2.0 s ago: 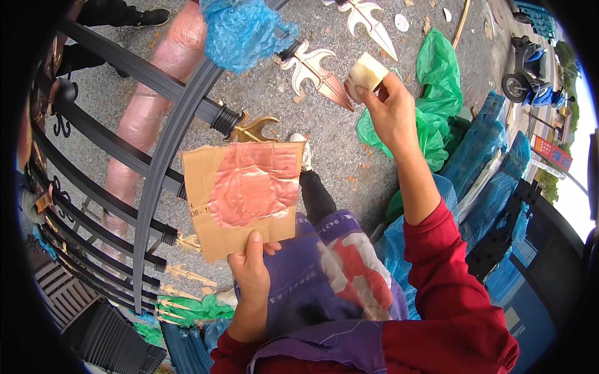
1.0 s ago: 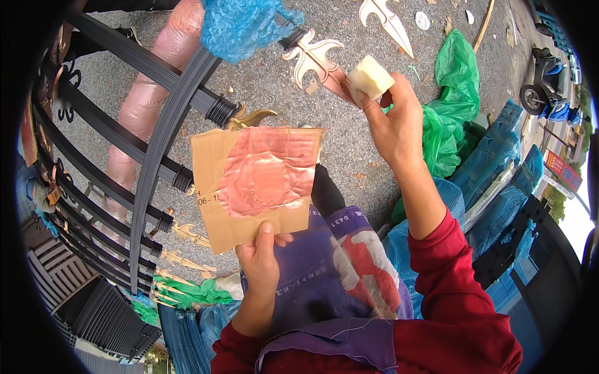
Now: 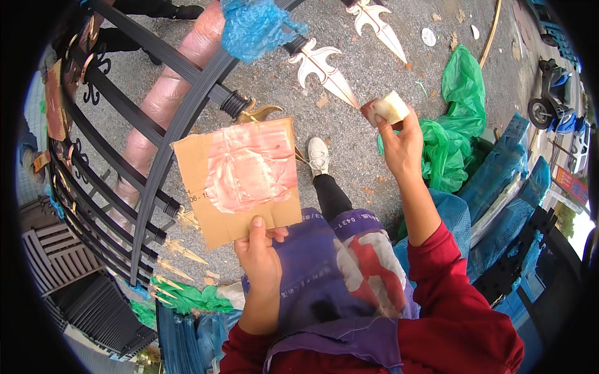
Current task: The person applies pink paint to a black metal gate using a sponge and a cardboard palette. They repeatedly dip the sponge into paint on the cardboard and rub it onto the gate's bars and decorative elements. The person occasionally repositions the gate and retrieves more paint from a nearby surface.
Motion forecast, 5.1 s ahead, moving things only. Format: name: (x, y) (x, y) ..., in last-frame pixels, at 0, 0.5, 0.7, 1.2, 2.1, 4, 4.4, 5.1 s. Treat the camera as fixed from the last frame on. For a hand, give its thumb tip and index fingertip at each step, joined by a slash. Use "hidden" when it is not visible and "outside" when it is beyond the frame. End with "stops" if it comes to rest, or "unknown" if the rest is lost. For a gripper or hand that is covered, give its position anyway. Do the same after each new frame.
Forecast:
pale yellow sponge: (385, 109) (232, 225) (204, 236) (219, 228) (272, 134) (280, 98) (285, 83) (275, 98)
cardboard palette with pink paint: (240, 180) (216, 203) (207, 212) (207, 218) (195, 215) (203, 219) (206, 218) (209, 221)
left hand: (256, 217)/(268, 215) (224, 239)/(233, 236) (212, 247)/(221, 244) (211, 252)/(220, 248) (203, 248)/(212, 245) (210, 249)/(220, 250) stops
right hand: (378, 117)/(386, 110) (234, 223)/(215, 207) (210, 235)/(192, 225) (224, 227)/(210, 219) (274, 141)/(274, 130) (272, 111)/(287, 102) (276, 104)/(294, 102) (286, 115)/(294, 107)

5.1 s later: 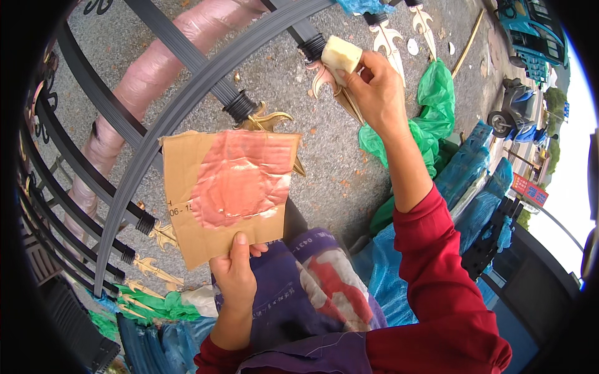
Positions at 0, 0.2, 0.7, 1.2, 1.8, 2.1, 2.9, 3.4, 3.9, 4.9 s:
pale yellow sponge: (340, 57) (363, 69) (362, 54) (371, 111) (373, 119) (352, 104) (341, 70) (363, 73) (357, 69) (333, 80)
cardboard palette with pink paint: (230, 194) (232, 195) (232, 193) (227, 195) (224, 192) (222, 192) (220, 189) (207, 194) stops
left hand: (239, 236)/(251, 236) (240, 238)/(251, 236) (241, 236)/(253, 236) (236, 238)/(250, 238) (233, 235)/(247, 236) (229, 234)/(243, 237) (225, 234)/(238, 234) (215, 237)/(228, 236) (216, 233)/(229, 234) (219, 233)/(232, 234)
right hand: (349, 75)/(357, 70) (363, 83)/(371, 79) (368, 69)/(377, 69) (371, 118)/(377, 113) (376, 130)/(383, 127) (362, 115)/(369, 109) (349, 86)/(359, 80) (355, 82)/(369, 85) (350, 88)/(361, 85) (347, 86)/(337, 72)

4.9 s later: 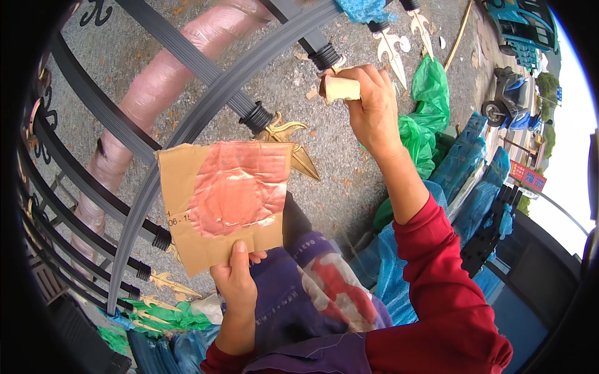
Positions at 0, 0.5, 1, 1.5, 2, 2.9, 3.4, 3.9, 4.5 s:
pale yellow sponge: (340, 89) (366, 76) (344, 88) (373, 75) (387, 63) (375, 92) (347, 98) (378, 82) (384, 99)
cardboard palette with pink paint: (226, 203) (238, 205) (243, 206) (247, 207) (247, 206) (248, 202) (258, 200) (264, 201) (268, 198)
left hand: (238, 244)/(251, 244) (248, 245)/(259, 243) (252, 246)/(265, 244) (257, 247)/(270, 246) (258, 245)/(270, 244) (262, 242)/(273, 243) (267, 242)/(279, 241) (275, 241)/(285, 240) (280, 240)/(290, 238)
right hand: (353, 94)/(344, 81) (364, 80)/(359, 65) (356, 83)/(347, 70) (384, 76)/(370, 66) (384, 72)/(386, 62) (369, 101)/(377, 93) (354, 103)/(358, 92) (372, 94)/(379, 86) (378, 119)/(388, 114)

